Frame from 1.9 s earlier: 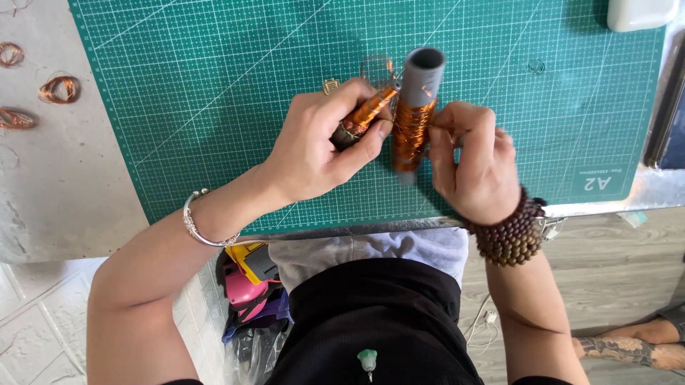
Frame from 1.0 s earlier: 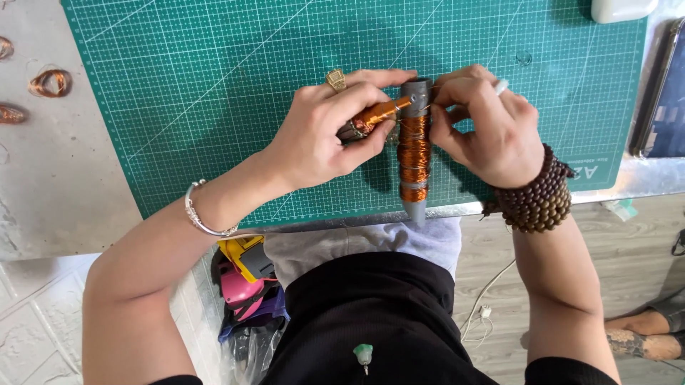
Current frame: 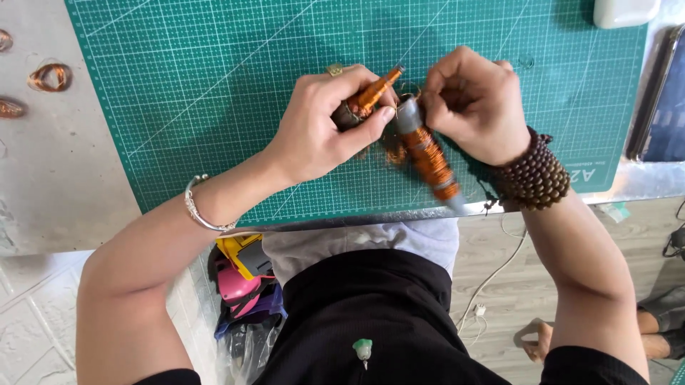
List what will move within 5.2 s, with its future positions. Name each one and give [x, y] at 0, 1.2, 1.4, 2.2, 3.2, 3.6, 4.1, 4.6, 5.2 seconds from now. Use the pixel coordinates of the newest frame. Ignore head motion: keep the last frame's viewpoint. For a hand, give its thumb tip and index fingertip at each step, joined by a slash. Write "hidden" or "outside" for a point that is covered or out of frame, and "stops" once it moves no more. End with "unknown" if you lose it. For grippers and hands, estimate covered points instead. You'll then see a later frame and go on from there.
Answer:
motor armature with copper-coloured shaft: [359, 105] [356, 107] [350, 93] [340, 87] [350, 91] [357, 99] [365, 102] [372, 103] [376, 104]
grey pipe spool wound with copper wire: [429, 158] [451, 140] [439, 133] [460, 118] [470, 47] [492, 43] [514, 46] [512, 51] [517, 62]
left hand: [393, 111]/[388, 110] [385, 109]/[378, 107] [381, 97]/[375, 97] [377, 89]/[374, 95] [386, 90]/[382, 97] [370, 72]/[406, 87] [380, 77]/[411, 79] [384, 86]/[418, 78] [386, 93]/[413, 104]
right hand: [428, 93]/[431, 97] [412, 82]/[411, 91] [439, 63]/[429, 62] [436, 121]/[455, 99] [407, 77]/[409, 79] [417, 69]/[418, 76] [433, 83]/[432, 79] [435, 57]/[438, 66] [434, 59]/[440, 76]

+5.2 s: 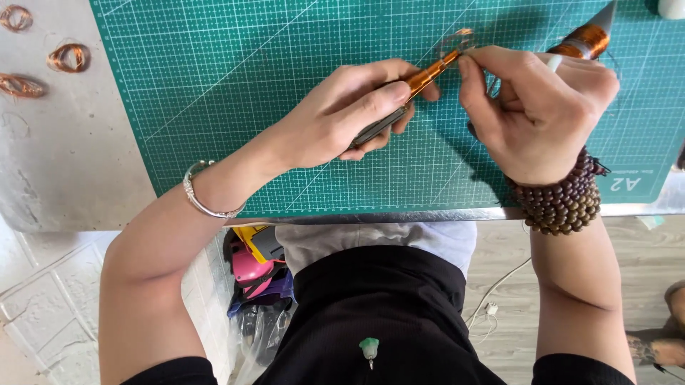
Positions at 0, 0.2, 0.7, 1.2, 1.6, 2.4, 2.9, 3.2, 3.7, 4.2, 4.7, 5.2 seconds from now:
motor armature with copper-coloured shaft: [396, 102] [394, 98] [389, 121] [400, 144] [389, 132] [399, 111] [397, 118] [397, 95] [356, 70] [295, 16] [301, 19] [274, 12]
grey pipe spool wound with copper wire: [562, 59] [564, 60] [547, 66] [544, 48] [542, 32] [540, 84] [537, 101] [543, 84] [521, 79] [523, 62] [528, 3] [507, 25]
left hand: [408, 91]/[438, 103] [413, 109]/[425, 117] [396, 91]/[405, 108] [409, 128]/[408, 131] [411, 108]/[417, 105] [405, 132]/[401, 105] [403, 151]/[410, 110] [398, 110]/[419, 91] [385, 86]/[373, 100] [327, 6]/[325, 34] [334, 16]/[330, 37] [304, 6]/[305, 34]
right hand: [464, 52]/[470, 71] [466, 57]/[471, 72] [449, 80]/[457, 86] [423, 86]/[422, 83] [412, 87]/[461, 119] [476, 61]/[469, 57] [472, 82]/[469, 72] [484, 79]/[474, 85] [489, 77]/[496, 32] [563, 73]/[569, 73] [674, 34]/[660, 10] [475, 68]/[482, 34]

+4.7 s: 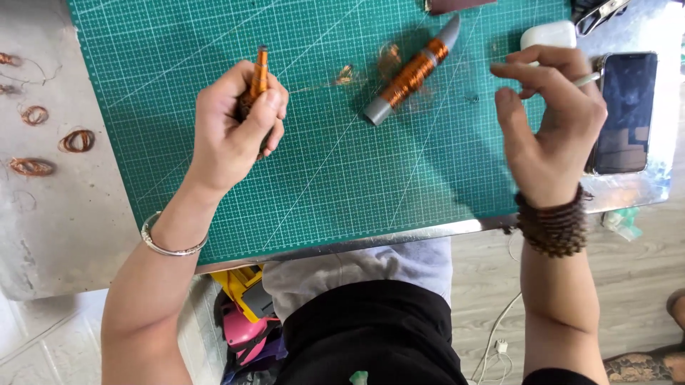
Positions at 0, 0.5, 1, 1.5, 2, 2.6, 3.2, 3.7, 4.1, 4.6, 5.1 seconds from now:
motor armature with copper-coloured shaft: [254, 98] [234, 96] [225, 90] [246, 112] [235, 113] [221, 111] [290, 180] [325, 157] [319, 146] [270, 133] [277, 156]
grey pipe spool wound with copper wire: [412, 73] [409, 87] [399, 89] [399, 89] [384, 79] [382, 82] [383, 80] [383, 80] [386, 76] [401, 72] [401, 72]
left hand: [275, 94]/[277, 108] [253, 91]/[258, 108] [244, 77]/[248, 96] [272, 109]/[269, 128] [263, 110]/[257, 129] [250, 105]/[245, 124] [311, 181]/[316, 187] [340, 153]/[335, 146] [333, 142]/[324, 141] [296, 125]/[313, 119] [300, 149]/[296, 154]
right hand: [504, 83]/[494, 69] [394, 117]/[393, 94] [428, 148]/[432, 125] [392, 100]/[389, 83] [360, 113]/[361, 82] [354, 113]/[363, 86] [379, 107]/[387, 101] [367, 128]/[377, 125] [386, 148]/[391, 146] [400, 121]/[409, 118] [405, 129]/[395, 117]

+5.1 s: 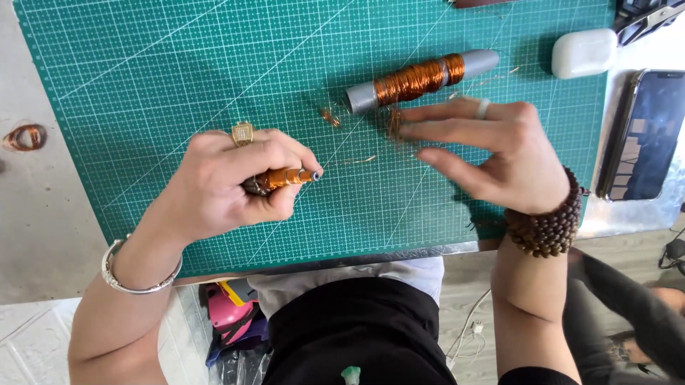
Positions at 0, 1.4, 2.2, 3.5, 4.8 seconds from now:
motor armature with copper-coloured shaft: [268, 181] [220, 123] [273, 176] [343, 203] [326, 182]
grey pipe spool wound with copper wire: [421, 81] [408, 142] [406, 109] [411, 107] [411, 107]
left hand: [294, 171]/[290, 179] [259, 115]/[262, 126] [302, 170]/[299, 170] [356, 198]/[357, 203] [343, 176]/[344, 185]
right hand: [420, 157]/[408, 139] [414, 139]/[413, 133] [392, 121]/[396, 125] [416, 125]/[407, 126] [398, 141]/[399, 141]

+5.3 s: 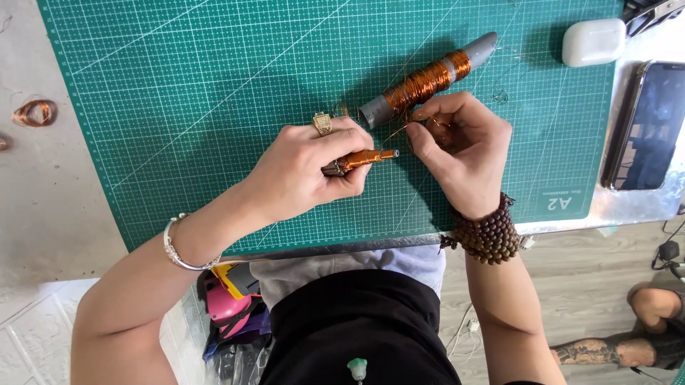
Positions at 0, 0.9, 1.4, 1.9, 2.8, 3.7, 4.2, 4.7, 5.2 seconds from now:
motor armature with copper-coloured shaft: [345, 164] [354, 151] [364, 151] [363, 145] [329, 123] [334, 155] [354, 152] [363, 162] [358, 184]
grey pipe spool wound with copper wire: [428, 80] [428, 80] [428, 80] [428, 80] [425, 97] [434, 122] [442, 124] [454, 115] [442, 102]
left hand: [368, 158]/[361, 166] [374, 147]/[372, 152] [387, 150]/[383, 154] [390, 150]/[390, 158] [359, 128]/[359, 141] [341, 123]/[367, 159] [346, 143]/[391, 137] [353, 167]/[394, 141] [360, 198]/[373, 153]
right hand: [405, 120]/[413, 117] [408, 125]/[412, 123] [410, 126]/[414, 127] [410, 130]/[414, 133] [443, 117]/[442, 95] [410, 122]/[412, 125] [431, 117]/[437, 127] [440, 109]/[446, 114] [391, 122]/[395, 127]

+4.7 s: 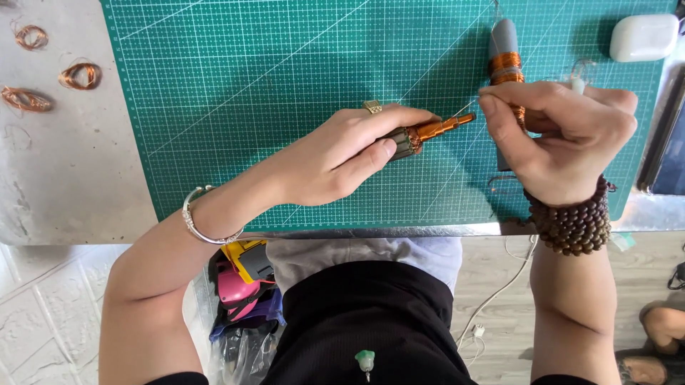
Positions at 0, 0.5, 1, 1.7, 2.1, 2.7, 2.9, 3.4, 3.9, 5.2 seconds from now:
motor armature with copper-coloured shaft: [405, 140] [401, 160] [392, 98] [396, 105] [396, 99] [388, 94] [378, 85] [369, 79] [369, 82] [365, 120]
grey pipe spool wound with copper wire: [507, 94] [493, 80] [483, 103] [476, 116] [471, 113] [473, 115] [479, 114] [468, 118] [472, 122] [504, 96]
left hand: [397, 142]/[436, 123] [404, 173]/[418, 130] [401, 119]/[417, 60] [399, 130]/[413, 78] [389, 113]/[410, 40] [386, 106]/[408, 51] [376, 100]/[390, 55] [367, 90]/[372, 53] [365, 91]/[372, 59] [374, 119]/[365, 92]
right hand: [485, 93]/[490, 99] [432, 104]/[435, 110] [441, 109]/[438, 108] [411, 143]/[406, 131] [429, 141]/[420, 129] [424, 132]/[406, 117] [421, 139]/[401, 116] [413, 152]/[400, 130] [411, 147]/[404, 133] [421, 155]/[430, 143]

